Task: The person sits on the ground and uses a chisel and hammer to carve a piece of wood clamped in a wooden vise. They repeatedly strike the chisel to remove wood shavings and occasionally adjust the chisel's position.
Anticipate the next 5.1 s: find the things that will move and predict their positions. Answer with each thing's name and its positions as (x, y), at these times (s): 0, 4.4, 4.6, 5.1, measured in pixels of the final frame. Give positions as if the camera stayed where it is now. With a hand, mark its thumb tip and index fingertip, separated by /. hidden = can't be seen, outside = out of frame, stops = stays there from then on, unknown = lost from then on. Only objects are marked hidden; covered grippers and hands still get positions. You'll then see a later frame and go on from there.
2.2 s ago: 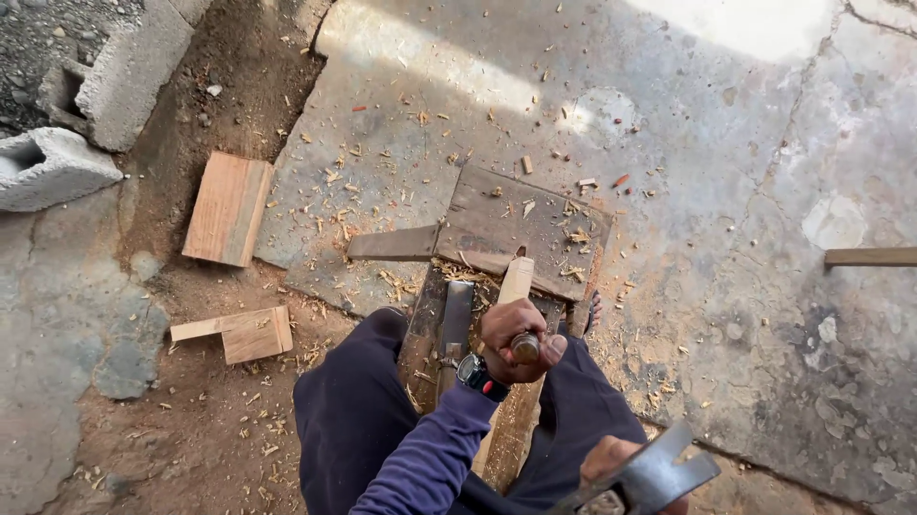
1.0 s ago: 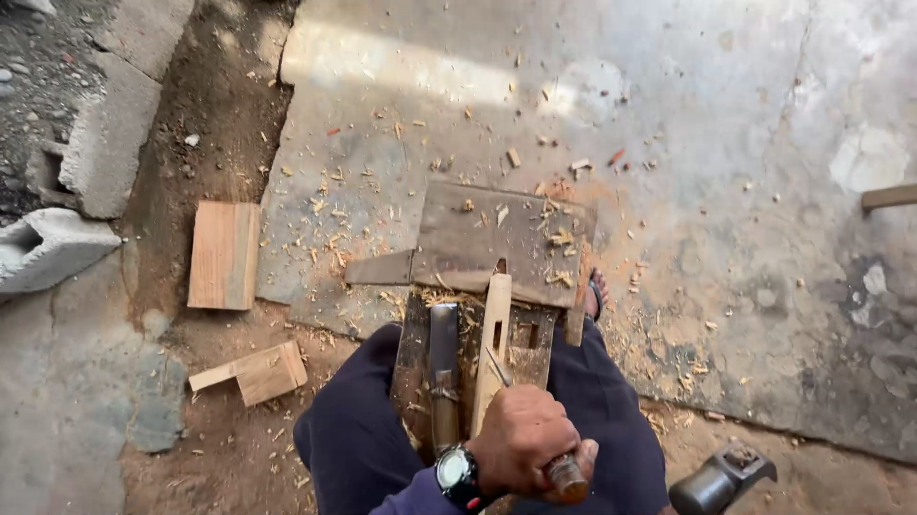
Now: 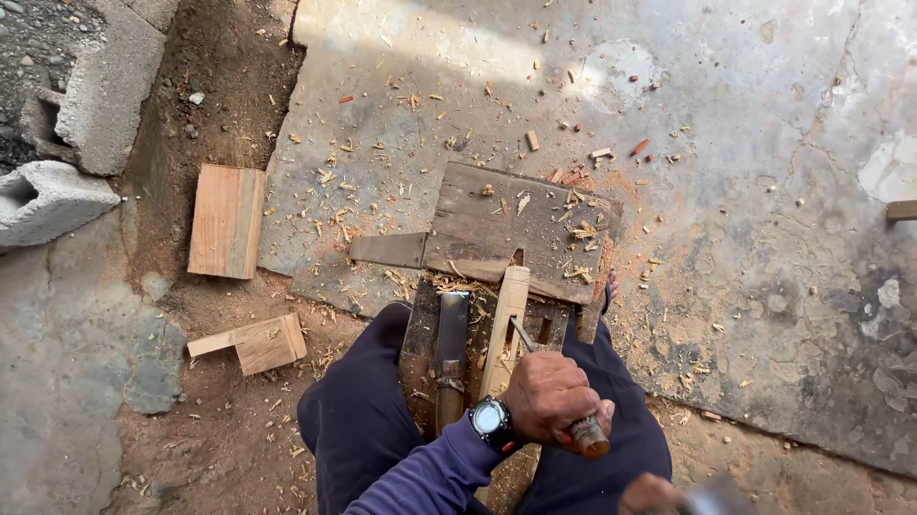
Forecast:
claw hammer with dark wooden handle: (702, 504) (604, 507) (610, 475) (743, 214)
narrow chisel with amber-brown handle: (559, 389) (532, 239) (531, 238) (544, 245)
left hand: (606, 401)/(576, 406) (582, 211)/(557, 222) (580, 210)/(556, 219) (589, 225)/(564, 229)
right hand: (627, 509)/(625, 488) outside/(590, 513) (604, 489)/(596, 487) (742, 221)/(708, 243)

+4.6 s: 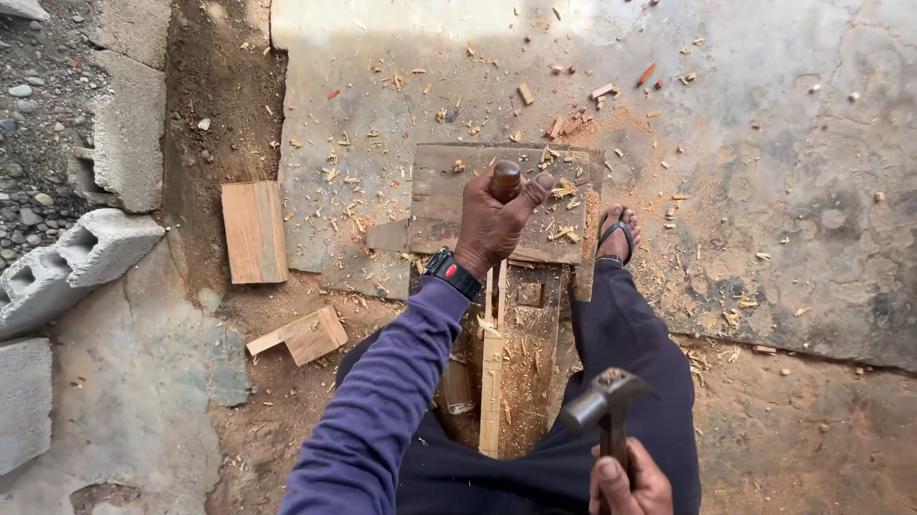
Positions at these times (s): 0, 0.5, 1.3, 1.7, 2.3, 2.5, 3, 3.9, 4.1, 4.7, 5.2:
claw hammer with dark wooden handle: (613, 443) (717, 178) (586, 208) (593, 241) (666, 278) (662, 277) (589, 202) (680, 55) (636, 163) (601, 207) (589, 192)
narrow chisel with amber-brown handle: (500, 219) (518, 223) (499, 240) (501, 242) (488, 225) (494, 228) (502, 222) (481, 262) (498, 246) (506, 222) (514, 224)
left hand: (548, 183)/(526, 194) (564, 196)/(540, 203) (535, 211)/(518, 221) (533, 217)/(515, 217) (530, 191)/(510, 205) (534, 194)/(514, 204) (529, 195)/(519, 197) (527, 247)/(505, 252) (539, 241)/(517, 249) (541, 200)/(530, 199) (542, 212)/(529, 219)
right hand: (605, 459)/(600, 454) (709, 190)/(683, 212) (546, 178)/(575, 211) (549, 220)/(575, 243) (636, 282)/(640, 275) (627, 288)/(636, 284) (573, 212)/(587, 201) (636, 92)/(657, 86) (605, 179)/(619, 165) (604, 215)/(606, 204) (587, 210)/(599, 197)

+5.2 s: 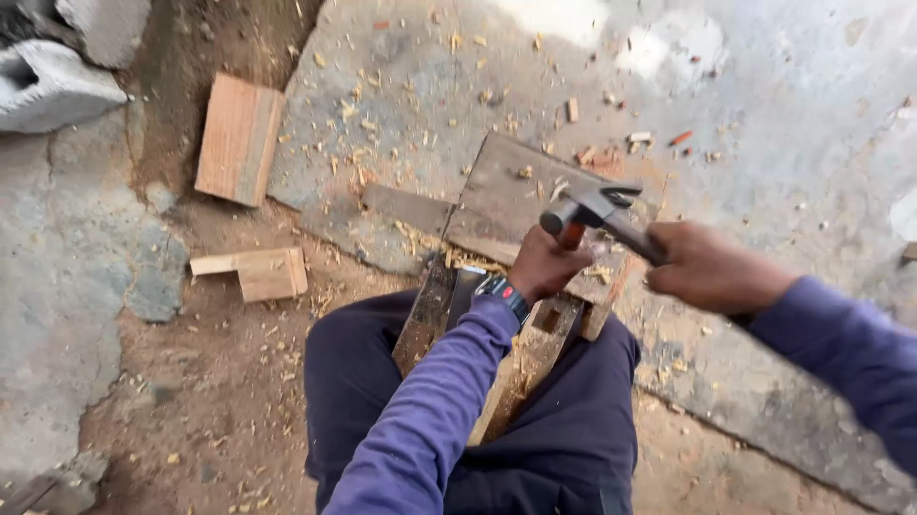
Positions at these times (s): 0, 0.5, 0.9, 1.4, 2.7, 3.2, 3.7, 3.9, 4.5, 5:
claw hammer with dark wooden handle: (652, 255) (679, 233) (635, 256) (627, 309) (590, 438) (604, 445) (615, 448) (688, 417) (842, 256) (758, 237)
narrow chisel with amber-brown handle: (559, 253) (553, 264) (549, 260) (543, 248) (551, 256) (591, 251) (583, 291) (593, 293) (581, 261) (573, 265)
left hand: (593, 253)/(575, 253) (595, 253)/(573, 257) (585, 259)/(566, 261) (579, 256)/(560, 256) (587, 256)/(561, 263) (653, 235)/(615, 244) (643, 284)/(606, 286) (651, 289)/(617, 286) (628, 258)/(605, 253) (613, 262)/(592, 254)
right hand: (645, 272)/(657, 261) (691, 230)/(696, 223) (635, 275)/(638, 266) (605, 334)/(617, 327) (580, 480)/(588, 465) (589, 471)/(594, 465) (595, 465)/(602, 460) (658, 408)/(673, 414) (784, 248)/(796, 250) (705, 260)/(711, 256)

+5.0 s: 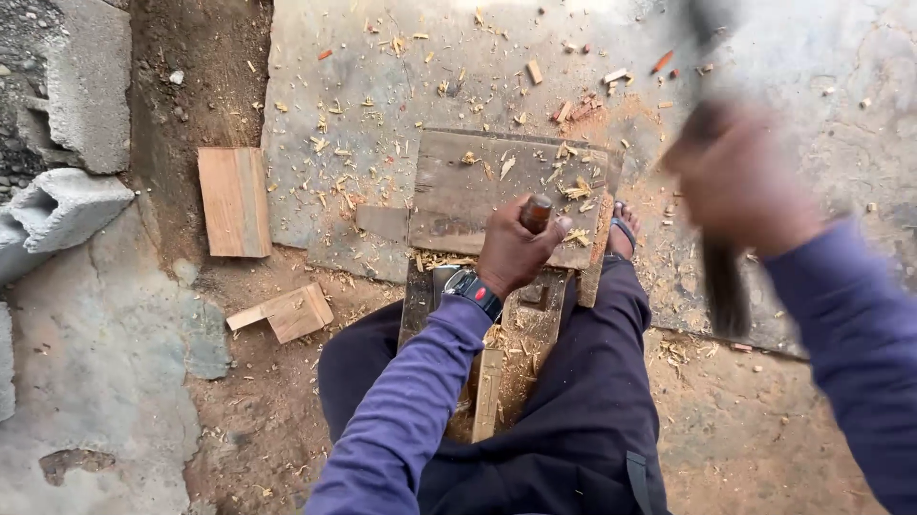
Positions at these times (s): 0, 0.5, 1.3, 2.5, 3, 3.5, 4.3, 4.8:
claw hammer with dark wooden handle: (712, 150) (608, 268) (647, 429) (663, 473) (664, 480) outside outside (639, 479)
narrow chisel with amber-brown handle: (526, 237) (516, 238) (555, 342) (494, 300) (489, 299) (513, 329) (502, 339) (526, 278)
left hand: (564, 223)/(544, 220) (553, 233)/(536, 227) (640, 387)/(577, 331) (555, 294)/(519, 292) (546, 293)/(513, 292) (571, 327)/(538, 325) (543, 350)/(538, 321) (575, 274)/(547, 279)
right hand: (663, 192)/(669, 185) (611, 259)/(615, 247) (624, 411)/(636, 401) (632, 436)/(644, 428) (637, 442)/(648, 433) (679, 449)/(705, 382) (555, 452)/(547, 398) (635, 466)/(660, 420)

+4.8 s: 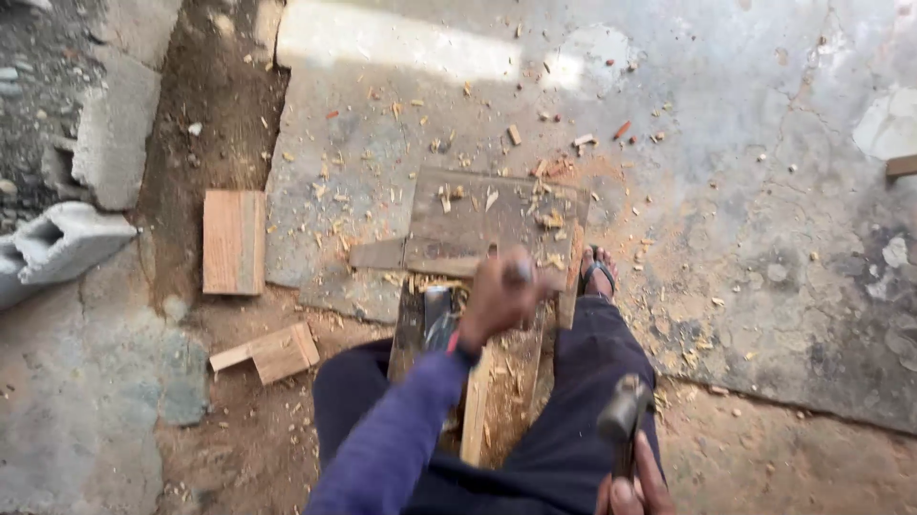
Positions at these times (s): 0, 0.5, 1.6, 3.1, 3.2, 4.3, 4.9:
claw hammer with dark wooden handle: (625, 455) (612, 406) (527, 344) (568, 307) (551, 263) stops
narrow chisel with amber-brown handle: (512, 286) (461, 316) (475, 345) (474, 362) (485, 371) (472, 403) (477, 399)
left hand: (553, 279)/(530, 287) (506, 302)/(486, 315) (527, 331)/(518, 304) (518, 341)/(500, 356) (498, 351)/(489, 363) (498, 398)/(483, 410) (489, 452)/(482, 443)
right hand: (625, 478)/(644, 432) (621, 435)/(633, 387) (538, 376)/(514, 315) (539, 333)/(539, 331) (527, 351)/(522, 361) (481, 363)/(466, 381) (484, 381)/(470, 402)

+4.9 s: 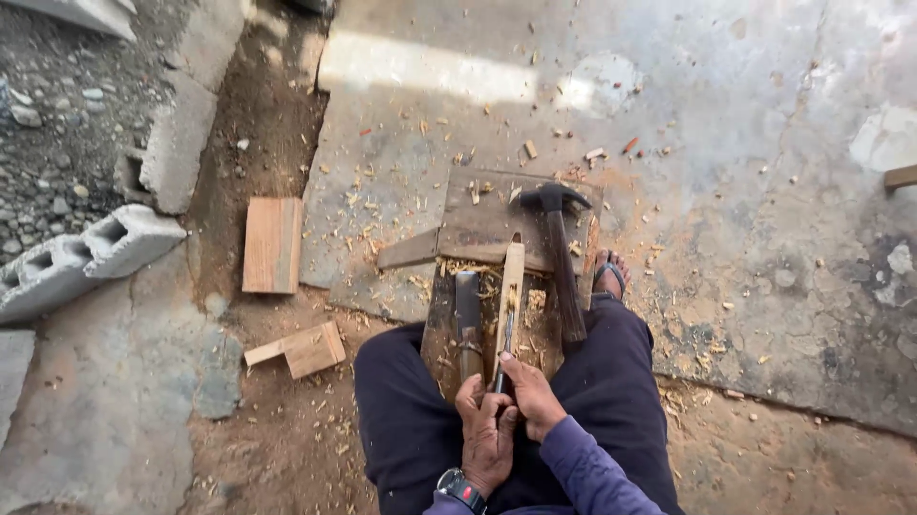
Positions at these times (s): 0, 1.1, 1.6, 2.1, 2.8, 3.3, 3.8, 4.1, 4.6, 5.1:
narrow chisel with amber-brown handle: (502, 366) (577, 348) (534, 303) (526, 349) (525, 399) (518, 368) (514, 364) (505, 359) (525, 384) (520, 363)
left hand: (516, 407)/(509, 403) (602, 348)/(592, 331) (516, 281)/(549, 304) (506, 373)/(509, 356) (522, 387)/(526, 370) (523, 368)/(514, 348) (520, 377)/(508, 345) (505, 376)/(494, 378) (532, 419)/(513, 381) (518, 386)/(517, 367)
right hand: (507, 354)/(494, 374) (588, 345)/(583, 358) (528, 298)/(543, 324) (523, 372)/(520, 373) (533, 380)/(514, 399) (516, 353)/(505, 364) (524, 349)/(504, 367) (516, 351)/(495, 367) (539, 379)/(521, 402) (532, 359)/(516, 374)

